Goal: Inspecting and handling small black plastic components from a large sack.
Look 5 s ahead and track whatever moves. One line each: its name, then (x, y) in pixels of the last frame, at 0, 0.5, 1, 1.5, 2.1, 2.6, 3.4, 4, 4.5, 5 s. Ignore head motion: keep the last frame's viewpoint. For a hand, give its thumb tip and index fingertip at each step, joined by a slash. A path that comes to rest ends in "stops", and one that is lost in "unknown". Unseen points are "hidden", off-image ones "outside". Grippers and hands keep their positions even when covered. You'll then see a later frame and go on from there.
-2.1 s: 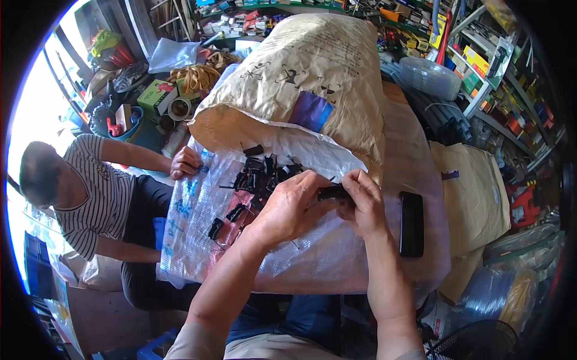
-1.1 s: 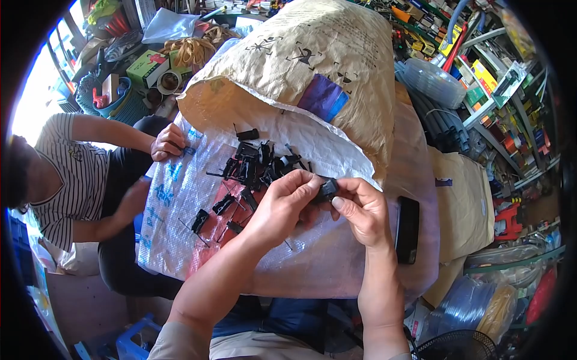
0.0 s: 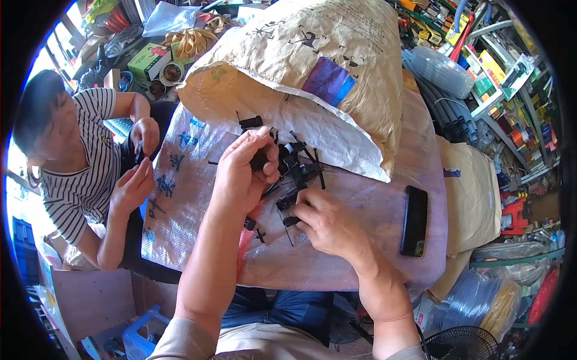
handful of black plastic parts: (259, 159) (302, 190) hidden hidden (309, 187) hidden hidden hidden hidden hidden
black plastic part with sprue: (291, 220) (342, 189) (337, 181) (339, 184) (335, 180) (308, 159) hidden hidden hidden hidden
black plastic part with sprue: hidden hidden hidden hidden hidden (291, 206) (332, 182) (334, 181) (336, 177) (321, 185)
left hand: (260, 136)/(269, 136) (329, 201)/(328, 170) (328, 185)/(330, 177) (331, 190)/(334, 185) (332, 195)/(331, 178) (301, 166)/(312, 150) (334, 196)/(334, 176) (327, 188)/(327, 181) (329, 177)/(328, 175) (322, 197)/(328, 175)
right hand: (302, 222)/(299, 212) (358, 169)/(351, 177) (341, 185)/(338, 176) (341, 190)/(341, 182) (339, 187)/(339, 185) (323, 194)/(327, 182) (351, 174)/(344, 175) (340, 185)/(338, 180) (344, 189)/(340, 177) (331, 194)/(329, 191)

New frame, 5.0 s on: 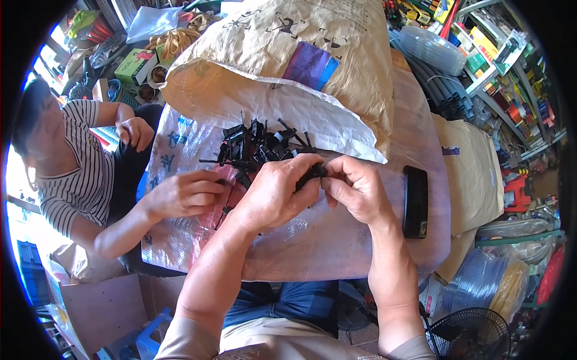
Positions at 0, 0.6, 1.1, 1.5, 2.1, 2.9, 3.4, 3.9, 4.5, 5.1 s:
handful of black plastic parts: hidden (255, 166) (264, 171) (272, 176) (285, 183) (302, 173) (296, 160) (247, 151) (258, 173) (275, 163)
black plastic part with sprue: hidden (293, 184) (313, 158) (320, 169) (301, 155) (328, 165) (325, 158) hidden hidden hidden
black plastic part with sprue: hidden hidden hidden hidden hidden hidden hidden (299, 159) (328, 166) (334, 163)
left hand: (315, 184)/(319, 161) (260, 132)/(264, 131) (309, 160)/(306, 154) (322, 183)/(318, 162) (301, 157)/(315, 146) (322, 177)/(320, 168) (318, 162)/(316, 151) (235, 125)/(252, 112) (267, 145)/(271, 136) (304, 175)/(299, 152)
right hand: (324, 181)/(322, 177) (315, 191)/(311, 182) (333, 181)/(322, 179) (329, 174)/(331, 176) (324, 182)/(320, 177) (333, 168)/(332, 165) (334, 167)/(333, 164) (309, 169)/(308, 152) (341, 166)/(337, 150) (347, 163)/(346, 155)

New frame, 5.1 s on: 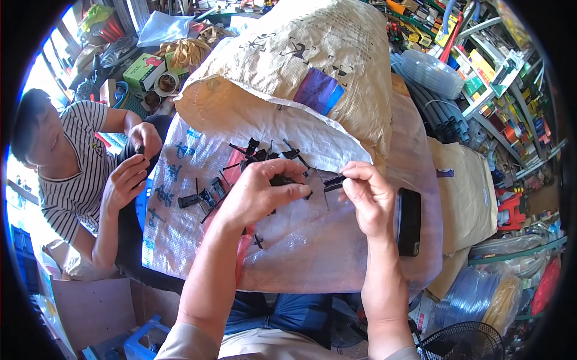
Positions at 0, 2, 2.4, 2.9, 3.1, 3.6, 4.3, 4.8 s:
handful of black plastic parts: (279, 181) (274, 190) (262, 183) (297, 191) (302, 192) (296, 208) (296, 188) (247, 171)
black plastic part with sprue: (334, 183) (285, 159) hidden hidden hidden hidden hidden hidden
black plastic part with sprue: (307, 198) (307, 198) (318, 182) (328, 181) (327, 181) (327, 184) (317, 182) hidden
left hand: (306, 192)/(301, 171) (281, 169)/(298, 157) (266, 151)/(274, 158) (318, 186)/(317, 175) (321, 187)/(322, 178) (317, 179)/(318, 186) (317, 193)/(317, 183) (236, 134)/(251, 137)
right hand: (346, 183)/(345, 176) (316, 197)/(321, 184) (334, 186)/(329, 177) (340, 183)/(333, 175) (337, 185)/(332, 177) (333, 191)/(330, 183) (327, 194)/(324, 189) (307, 189)/(298, 165)

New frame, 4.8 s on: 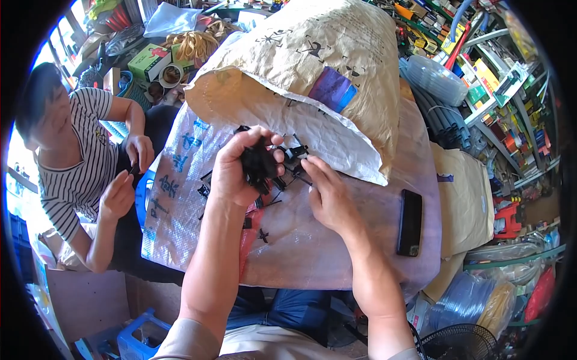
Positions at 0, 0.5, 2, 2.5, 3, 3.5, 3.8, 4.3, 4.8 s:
handful of black plastic parts: (258, 165) (267, 180) (317, 188) (318, 188) (320, 183) (174, 272) (197, 297) hidden hidden
black plastic part with sprue: (296, 168) (323, 177) (340, 180) (336, 181) (334, 179) hidden hidden hidden hidden
black plastic part with sprue: (298, 151) (298, 151) (298, 151) (298, 151) (298, 151) (298, 151) (298, 151) (317, 159) (320, 166)
left hand: (250, 127)/(263, 132) (281, 146)/(286, 148) (333, 185)/(332, 179) (333, 195)/(326, 181) (329, 192)/(323, 183) (162, 274)/(191, 255) (190, 282)/(202, 284) (201, 293)/(205, 288) (319, 172)/(317, 159)
right hand: (313, 187)/(307, 163) (328, 180)/(328, 173) (350, 184)/(345, 176) (340, 189)/(339, 189) (338, 189)/(335, 183) (313, 180)/(316, 161) (323, 172)/(325, 158) (336, 175)/(333, 170) (335, 189)/(330, 180)

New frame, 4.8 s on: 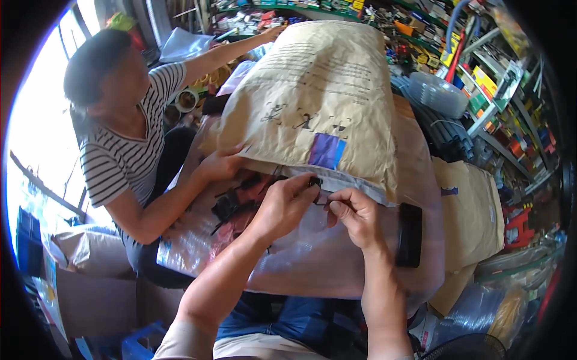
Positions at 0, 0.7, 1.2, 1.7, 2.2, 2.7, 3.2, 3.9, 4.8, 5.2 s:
black plastic part with sprue: (316, 184) (324, 199) (319, 187) (324, 208) (238, 169) hidden hidden hidden hidden hidden
black plastic part with sprue: (247, 235) (247, 235) (247, 235) (247, 235) (247, 235) (278, 222) (323, 206) (322, 196) (325, 196) (312, 200)
left hand: (317, 190)/(317, 179) (320, 206)/(320, 202) (316, 190)/(320, 180) (330, 218)/(333, 202) (245, 159)/(248, 152) (277, 163)/(284, 167) (316, 219)/(319, 199) (319, 204)/(318, 198) (321, 195)/(321, 189) (314, 211)/(317, 196)
right hand: (332, 205)/(328, 197) (330, 204)/(329, 197) (337, 213)/(335, 204) (340, 213)/(340, 215) (275, 253)/(263, 231) (294, 226)/(286, 215) (337, 189)/(332, 194) (328, 198)/(323, 192) (331, 199)/(327, 192) (323, 207)/(322, 205)

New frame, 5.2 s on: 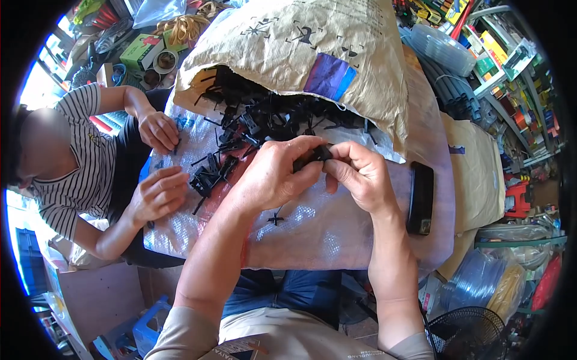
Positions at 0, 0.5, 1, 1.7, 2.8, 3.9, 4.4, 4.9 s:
black plastic part with sprue: (316, 155) (256, 139) (257, 153) hidden hidden (268, 158) hidden hidden
black plastic part with sprue: hidden (282, 172) (311, 145) (323, 156) (326, 153) hidden hidden hidden
left hand: (318, 168)/(319, 150) (258, 110)/(269, 114) (271, 116)/(270, 130) (315, 167)/(320, 151) (322, 153)/(326, 160) (279, 123)/(288, 121) (306, 156)/(306, 151) (313, 161)/(315, 139)
right hand: (328, 163)/(327, 160) (292, 180)/(294, 172) (320, 165)/(325, 161) (328, 164)/(329, 161) (334, 156)/(335, 146) (324, 167)/(329, 156) (333, 157)/(331, 142) (320, 176)/(318, 149)

